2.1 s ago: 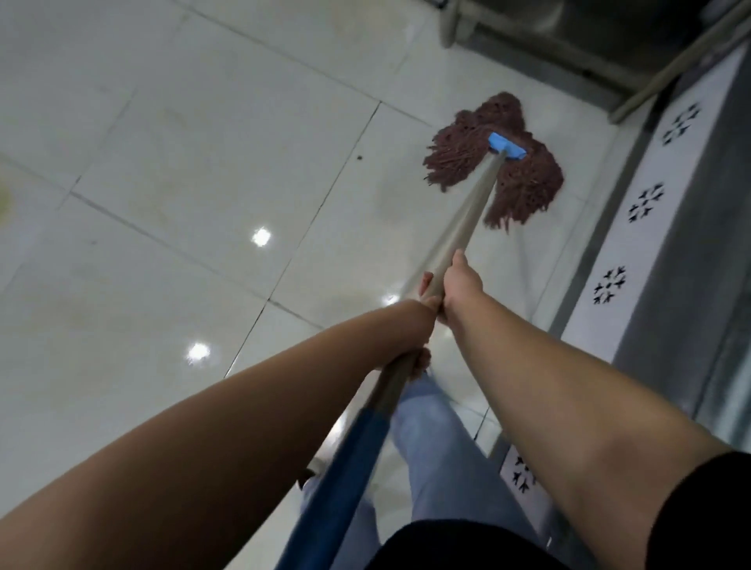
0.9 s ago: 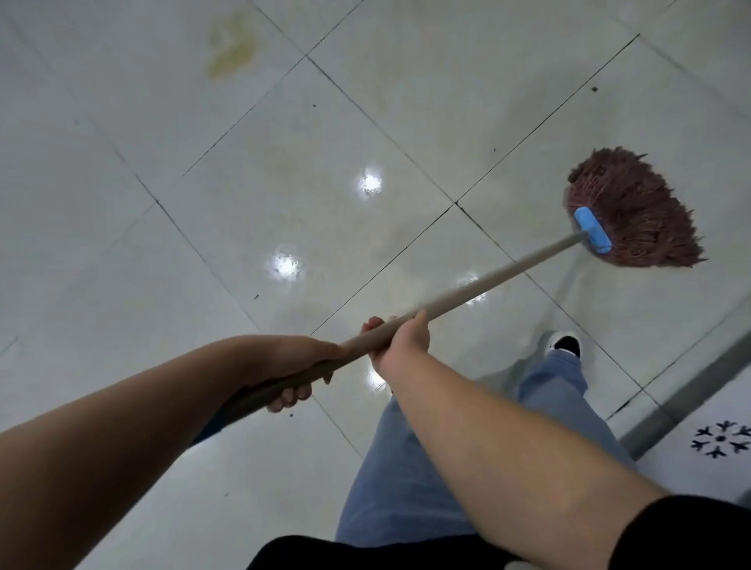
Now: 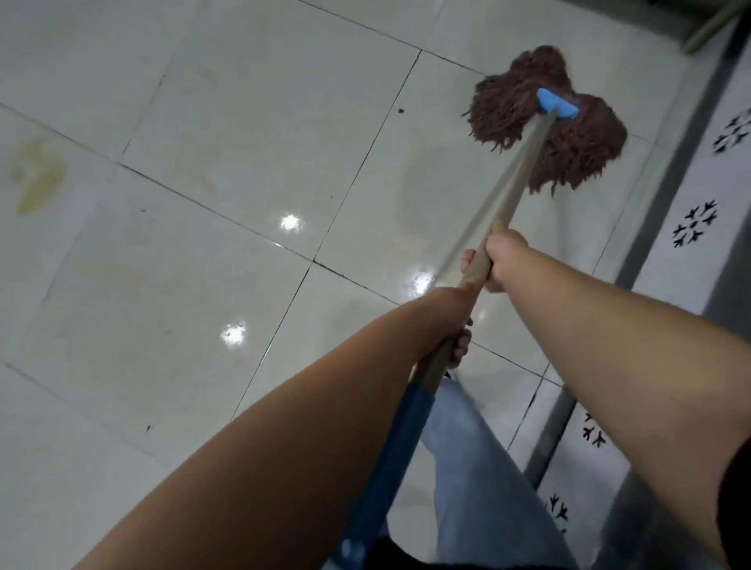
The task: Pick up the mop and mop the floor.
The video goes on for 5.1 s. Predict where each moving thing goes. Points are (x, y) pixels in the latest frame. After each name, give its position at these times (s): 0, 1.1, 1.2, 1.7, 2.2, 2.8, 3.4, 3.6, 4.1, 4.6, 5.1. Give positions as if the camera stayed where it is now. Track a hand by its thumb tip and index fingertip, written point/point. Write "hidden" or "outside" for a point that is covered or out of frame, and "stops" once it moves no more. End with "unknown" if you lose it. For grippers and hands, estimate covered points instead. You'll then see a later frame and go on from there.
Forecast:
string mop with maroon head and blue grip: (502, 217) outside outside outside outside outside outside outside outside outside outside
left hand: (490, 261)/(473, 323) outside outside outside outside outside outside outside outside outside outside
right hand: (493, 221)/(477, 240) outside outside (296, 562)/(305, 544) outside outside outside outside outside outside outside

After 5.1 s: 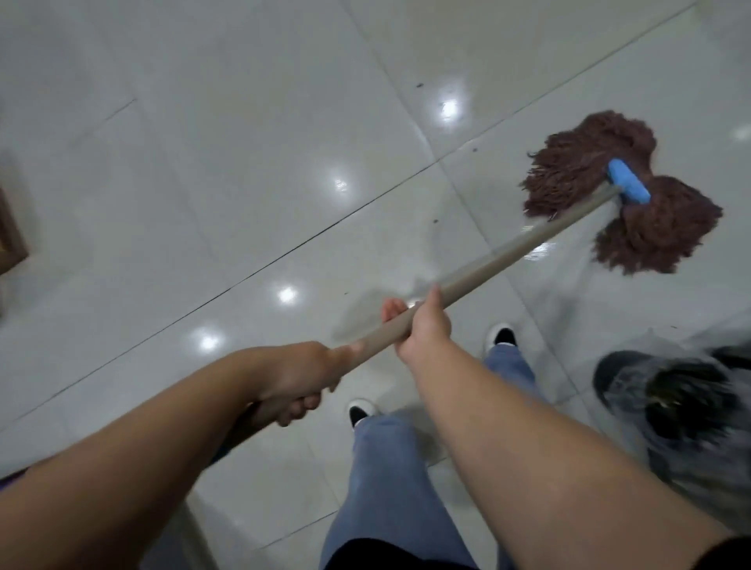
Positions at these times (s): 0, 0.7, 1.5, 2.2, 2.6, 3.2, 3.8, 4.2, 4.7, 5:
string mop with maroon head and blue grip: (475, 277) outside outside outside outside outside outside outside outside outside
left hand: (366, 342)/(330, 387) outside/(747, 154) outside unknown
right hand: (428, 282)/(407, 299) outside/(716, 111) outside outside outside unknown

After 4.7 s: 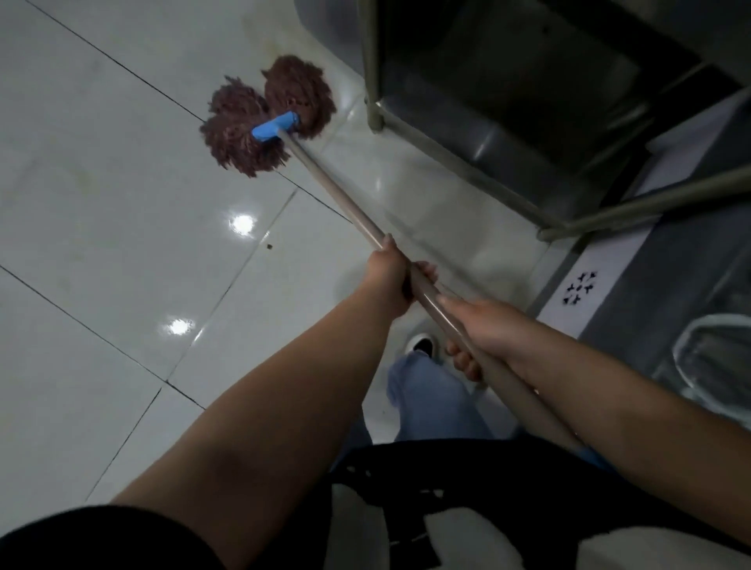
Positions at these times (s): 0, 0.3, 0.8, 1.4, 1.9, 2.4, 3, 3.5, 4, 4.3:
string mop with maroon head and blue grip: (367, 229) (327, 205) (187, 10) (303, 101) (408, 207) (332, 116) (110, 24) (139, 5) (186, 159) (224, 301)
left hand: (392, 235)/(403, 251) (343, 227)/(350, 228) (221, 32)/(223, 46) (343, 130)/(332, 137) (445, 227)/(431, 234) (349, 131)/(369, 147) (103, 39)/(142, 63) (166, 60)/(177, 89) (209, 228)/(231, 260) (269, 402)/(308, 442)
right hand: (432, 291)/(435, 324) (369, 267)/(364, 296) (213, 47)/(211, 68) (357, 163)/(346, 181) (487, 293)/(474, 312) (365, 151)/(367, 176) (120, 45)/(120, 67) (150, 32)/(158, 54) (215, 186)/(224, 200) (256, 336)/(262, 341)

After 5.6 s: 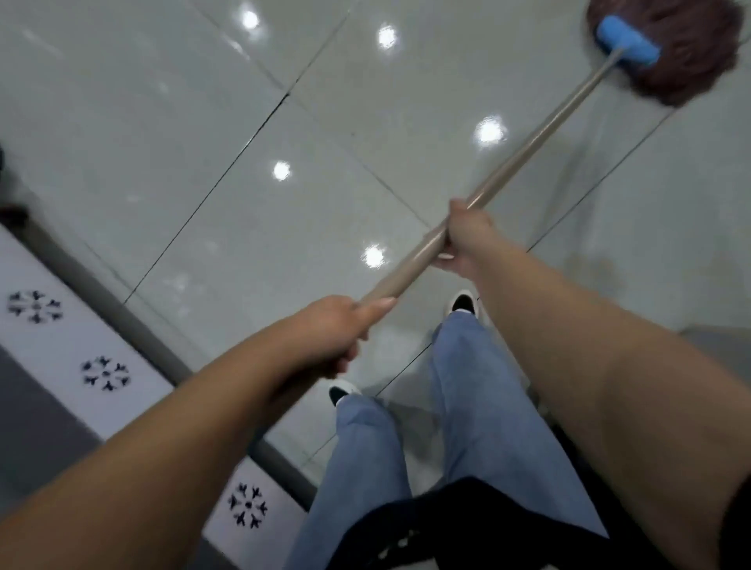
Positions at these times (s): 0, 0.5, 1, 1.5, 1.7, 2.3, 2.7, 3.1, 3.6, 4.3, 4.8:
string mop with maroon head and blue grip: (475, 202) (119, 529) (115, 512) (523, 149) (699, 17) outside outside outside outside outside outside
left hand: (397, 298)/(366, 337) outside outside (458, 233)/(416, 281) (637, 106)/(603, 158) outside outside outside unknown
right hand: (447, 206)/(440, 220) (93, 522)/outside (79, 522)/(98, 518) (489, 150)/(452, 189) (627, 62)/(604, 83) outside outside outside outside outside outside

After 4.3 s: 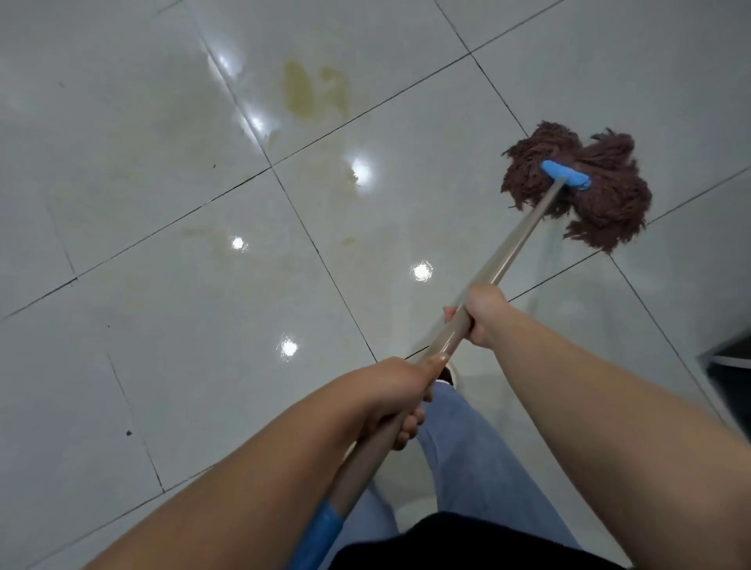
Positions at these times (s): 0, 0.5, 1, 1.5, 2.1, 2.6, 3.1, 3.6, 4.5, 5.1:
string mop with maroon head and blue grip: (490, 274) (235, 462) (216, 474) (316, 194) outside outside outside outside outside outside
left hand: (449, 355)/(429, 400) outside outside (311, 237)/(331, 281) outside outside outside outside outside outside
right hand: (470, 289)/(462, 293) (235, 464)/(247, 456) (227, 472)/(231, 482) (315, 230)/(322, 241) outside/(313, 2) outside outside (450, 47)/(467, 78) (322, 14)/(338, 5) outside

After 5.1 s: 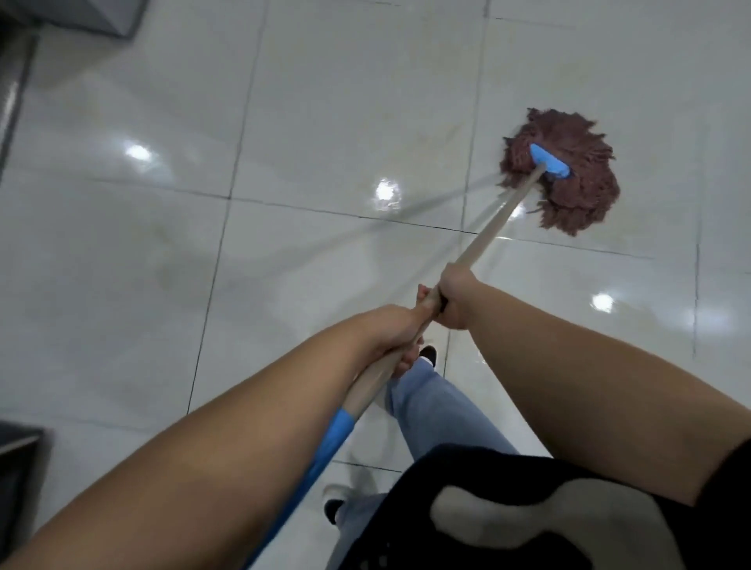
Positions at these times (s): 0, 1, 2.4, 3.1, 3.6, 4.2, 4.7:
string mop with maroon head and blue grip: (469, 256) outside outside outside outside (407, 185) outside
left hand: (443, 287)/(420, 341) outside outside outside (443, 10)/(443, 65) (386, 273)/(378, 347) outside/(473, 29)
right hand: (442, 269)/(430, 285) (237, 556)/outside outside outside (423, 19)/(419, 43) (376, 217)/(372, 250) (463, 6)/(448, 29)

